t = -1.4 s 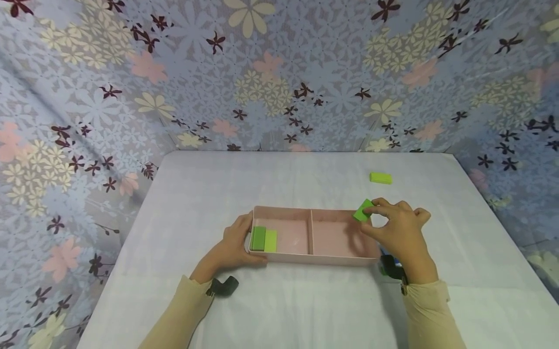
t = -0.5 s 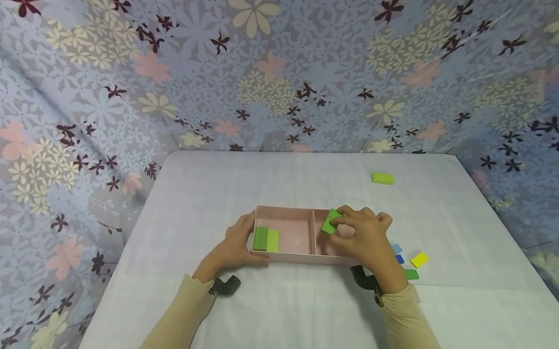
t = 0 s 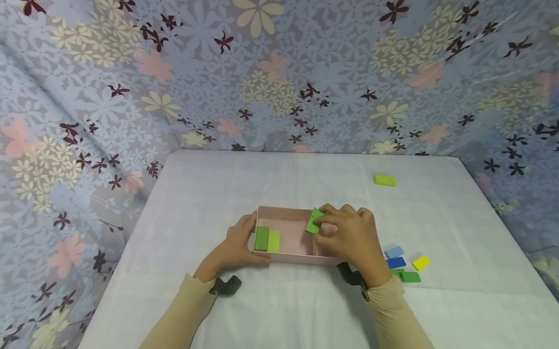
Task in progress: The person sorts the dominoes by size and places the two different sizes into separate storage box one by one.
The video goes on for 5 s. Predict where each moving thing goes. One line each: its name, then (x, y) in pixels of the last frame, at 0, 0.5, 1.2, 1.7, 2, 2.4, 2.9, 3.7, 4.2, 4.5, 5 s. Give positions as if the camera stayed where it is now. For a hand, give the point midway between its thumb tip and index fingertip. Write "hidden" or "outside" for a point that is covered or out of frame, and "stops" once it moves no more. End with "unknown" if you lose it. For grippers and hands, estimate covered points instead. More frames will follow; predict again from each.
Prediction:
large green domino: (314, 221) (298, 227) (289, 237) (286, 240) stops
right hand: (321, 228) (306, 236) (297, 247) (294, 248) (294, 249) (294, 250) (293, 249) (348, 214) (376, 199) (380, 192) (390, 187)

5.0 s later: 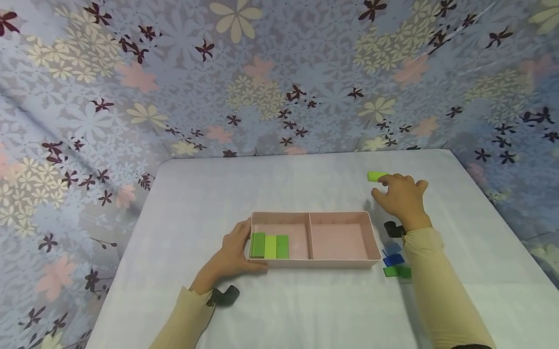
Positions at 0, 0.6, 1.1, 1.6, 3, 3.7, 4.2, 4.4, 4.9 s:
large lime domino: (378, 176) (378, 177) (377, 176) (376, 176) (384, 189) (373, 207) (355, 216) (345, 222) (316, 229)
right hand: (382, 184) (384, 179) (380, 177) (381, 177) (389, 194) (376, 216) (363, 223) (355, 228) (324, 237)

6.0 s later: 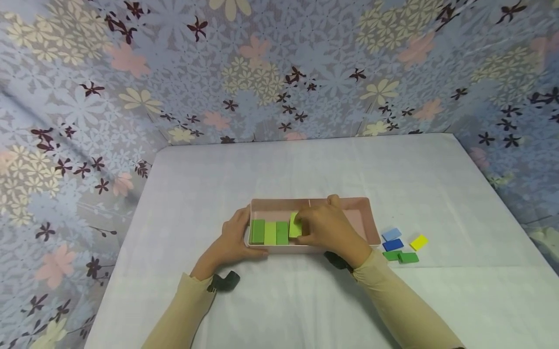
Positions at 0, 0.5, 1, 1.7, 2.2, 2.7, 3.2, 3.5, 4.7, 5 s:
right hand: (301, 233) (301, 235) (301, 236) (301, 239) (300, 233) (333, 211) (380, 221) (388, 227) (398, 237) (398, 237)

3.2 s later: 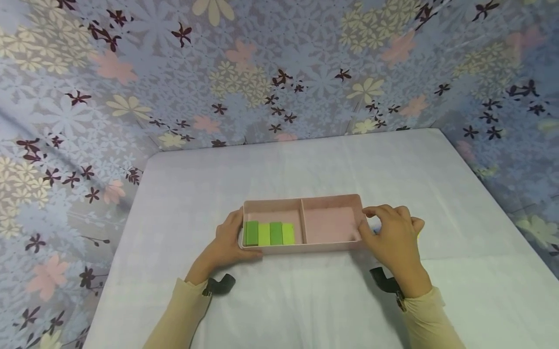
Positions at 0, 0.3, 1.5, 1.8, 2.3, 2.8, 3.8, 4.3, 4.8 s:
small light blue domino: (379, 229) (379, 229) (382, 230) (382, 230) (381, 229) (385, 227) (353, 214) (341, 213) (325, 216)
right hand: (369, 217) (377, 222) (388, 232) (388, 232) (386, 231) (390, 227) (359, 218) (346, 217) (332, 221)

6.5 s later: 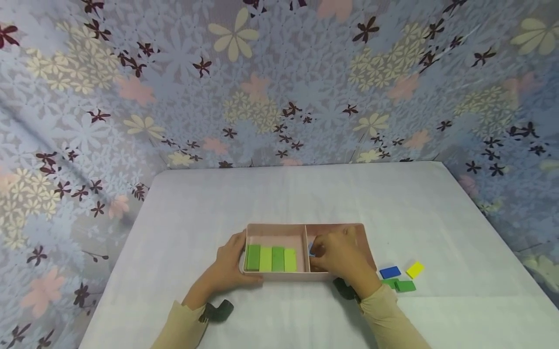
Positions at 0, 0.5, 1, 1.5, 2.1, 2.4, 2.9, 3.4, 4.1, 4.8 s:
right hand: (316, 256) (317, 257) (318, 257) (316, 258) (317, 258) (323, 247) (346, 240) (365, 246) (399, 258) (415, 271)

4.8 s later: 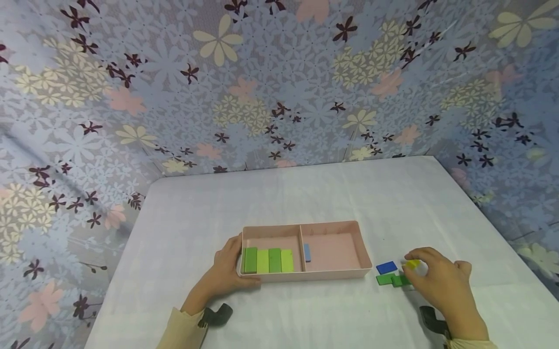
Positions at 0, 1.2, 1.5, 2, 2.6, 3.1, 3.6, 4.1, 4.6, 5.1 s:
small yellow domino: (412, 264) (411, 264) (410, 264) (410, 263) (408, 257) (404, 250) (397, 241) (385, 238) (370, 238) (352, 243)
right hand: (409, 264) (412, 269) (412, 268) (412, 268) (410, 262) (407, 255) (400, 247) (389, 245) (373, 246) (359, 250)

